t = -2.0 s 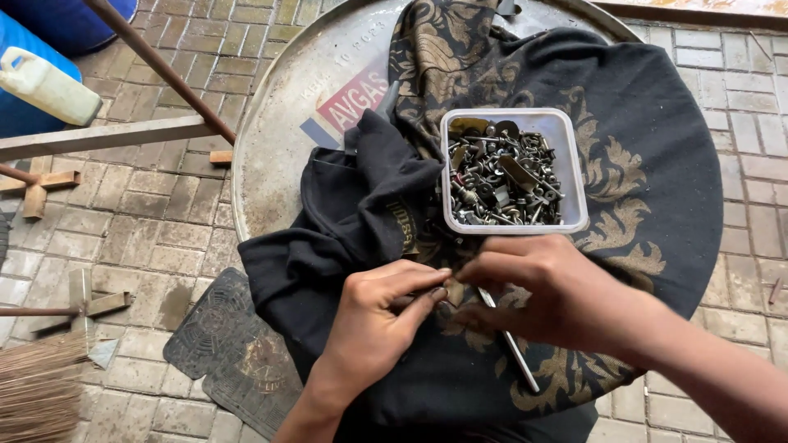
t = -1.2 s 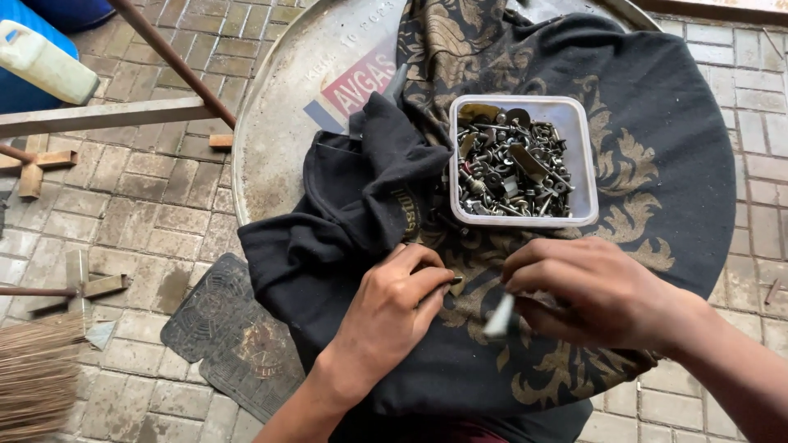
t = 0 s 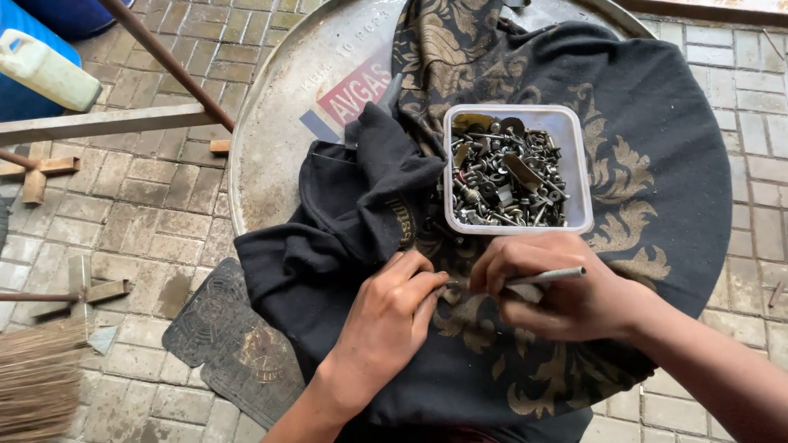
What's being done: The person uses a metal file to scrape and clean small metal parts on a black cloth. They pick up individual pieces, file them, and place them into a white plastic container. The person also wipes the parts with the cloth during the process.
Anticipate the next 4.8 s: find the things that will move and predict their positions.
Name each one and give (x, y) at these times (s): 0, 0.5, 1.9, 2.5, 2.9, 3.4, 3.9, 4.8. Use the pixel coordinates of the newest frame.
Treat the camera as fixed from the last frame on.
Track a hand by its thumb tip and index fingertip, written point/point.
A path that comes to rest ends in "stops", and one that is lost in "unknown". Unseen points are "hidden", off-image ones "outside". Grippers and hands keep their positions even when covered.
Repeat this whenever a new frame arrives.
right hand: (500, 291)/(500, 295) (501, 295)/(498, 294) (502, 284)/(499, 291) (498, 284)/(498, 288) (502, 288)/(501, 297) (493, 288)/(498, 291) (492, 288)/(492, 292) (487, 301)/(489, 306)

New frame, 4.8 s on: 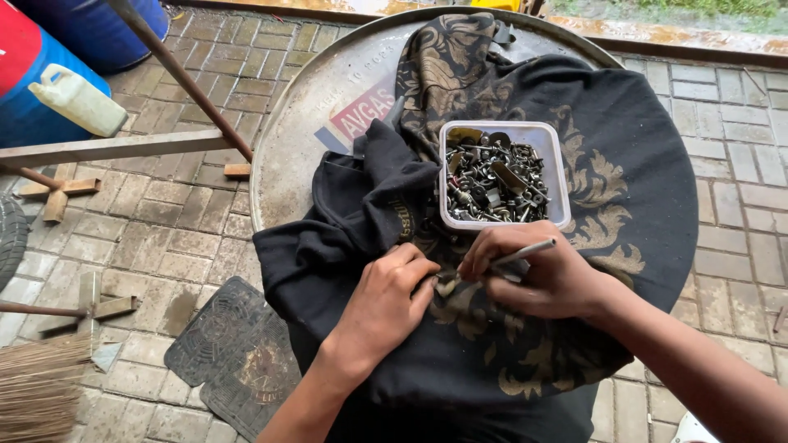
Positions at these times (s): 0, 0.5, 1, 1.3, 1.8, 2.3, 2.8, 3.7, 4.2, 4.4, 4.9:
thin silver metal file tool: (502, 261) (497, 260) (497, 257) (501, 252) (570, 215) (506, 293) (500, 318) (460, 293) stops
black cloth with gold pattern: (488, 237) (488, 237) (488, 237) (488, 237) (483, 234) (481, 236) (478, 246) (473, 226) stops
small dark screw: (442, 273) (440, 274) (439, 276) (435, 279) (393, 223) hidden hidden hidden hidden hidden hidden
left hand: (433, 276)/(439, 272) (431, 274)/(439, 270) (430, 276)/(438, 270) (427, 281)/(434, 278) (386, 228)/(385, 220) (403, 215)/(412, 206) (387, 169)/(361, 160) (498, 191)/(517, 159) (500, 184)/(499, 174) (500, 173)/(494, 168) (482, 195)/(486, 169)
right hand: (474, 277)/(476, 280) (470, 283)/(470, 282) (472, 280)/(471, 282) (482, 267)/(480, 266) (528, 206)/(521, 201) (471, 279)/(454, 279) (454, 309)/(449, 292) (551, 161)/(557, 146) (558, 204)/(572, 215) (567, 205)/(571, 219) (522, 194)/(542, 201)

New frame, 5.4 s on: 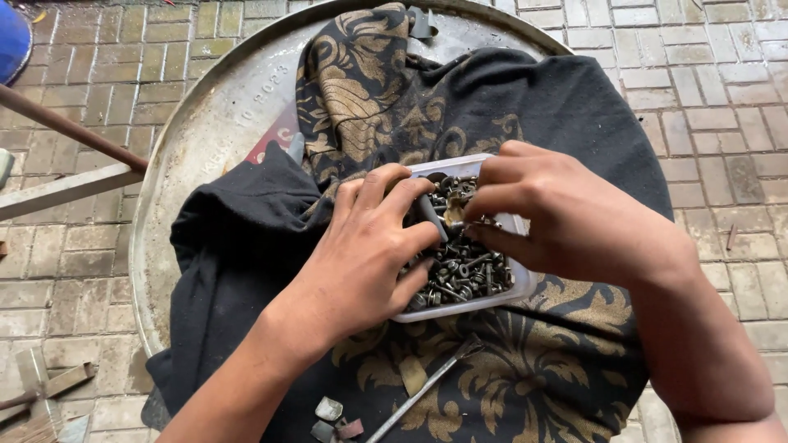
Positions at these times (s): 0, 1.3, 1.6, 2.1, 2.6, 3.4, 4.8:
thin silver metal file tool: (424, 390) (424, 390) (424, 390) (424, 390) (414, 386) (445, 338) (489, 438)
long thin metal bolt: hidden (441, 291) (433, 294) (435, 301) (397, 326) (371, 366) (372, 440)
left hand: (430, 262)/(424, 243) (419, 309)/(403, 301) (403, 301)/(388, 300) (396, 304)/(379, 311) (376, 351)/(362, 336) (359, 381)/(348, 380) (339, 423)/(351, 429)
right hand: (471, 235)/(469, 228) (459, 300)/(478, 279) (457, 295)/(478, 280) (460, 302)/(485, 287) (455, 396)/(484, 370) (383, 400)/(407, 393) outside

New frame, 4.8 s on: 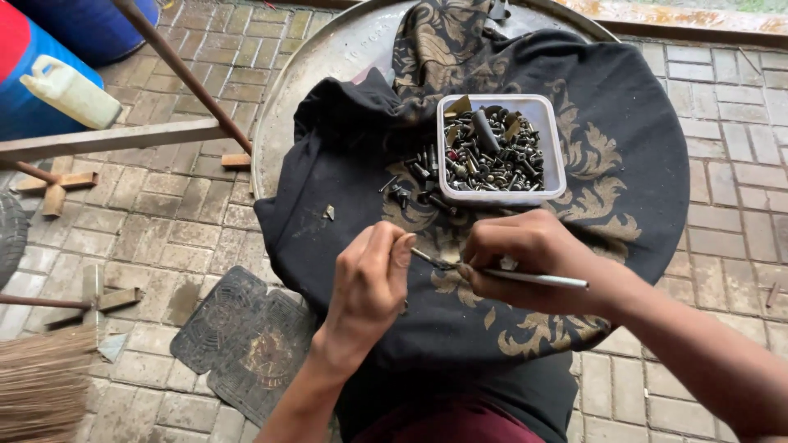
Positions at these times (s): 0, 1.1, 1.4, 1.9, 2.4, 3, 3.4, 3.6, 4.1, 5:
thin silver metal file tool: (511, 274) (555, 84) (561, 97) (573, 73) (570, 118) (527, 150) (499, 213) (488, 241) (494, 232) (491, 253)
long thin metal bolt: (422, 256) (459, 152) (442, 148) (443, 156) (452, 90) (446, 199) (430, 233) (432, 238) (426, 218) (429, 232)
left hand: (403, 231)/(406, 252) (451, 108)/(414, 139) (450, 117)/(408, 143) (443, 125)/(410, 153) (434, 76)/(417, 105) (445, 180)/(418, 191) (432, 216)/(407, 225) (430, 216)/(408, 225) (427, 203)/(397, 210) (419, 211)/(419, 221)
right hand: (464, 268)/(490, 276) (483, 140)/(498, 144) (494, 154)/(511, 152) (486, 137)/(522, 137) (486, 132)/(510, 139) (464, 179)/(472, 172) (464, 224)/(464, 222) (450, 243)/(476, 243) (453, 234)/(471, 234) (453, 252)/(468, 251)

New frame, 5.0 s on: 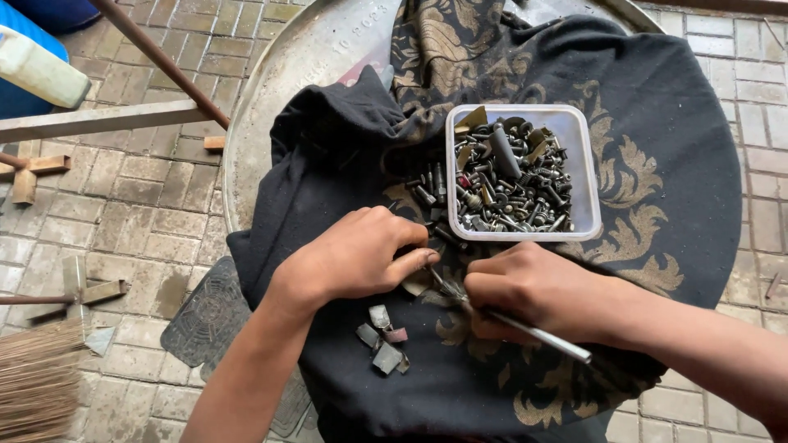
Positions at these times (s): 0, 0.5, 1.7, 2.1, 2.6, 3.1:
thin silver metal file tool: (515, 324) (514, 318) (519, 324) (516, 328) (509, 320) (550, 282)
long thin metal bolt: (436, 276) (435, 275) (435, 274) (431, 271) (429, 270) (436, 241)
left hand: (425, 252)/(424, 259) (432, 249)/(414, 263) (439, 237)/(397, 261) (435, 229)/(396, 254) (432, 221)/(389, 259) (428, 191)/(392, 239)
right hand: (466, 312)/(486, 313) (468, 317)/(486, 311) (474, 310)/(507, 314) (464, 321)/(496, 319) (471, 316)/(486, 317) (488, 259)/(481, 260)

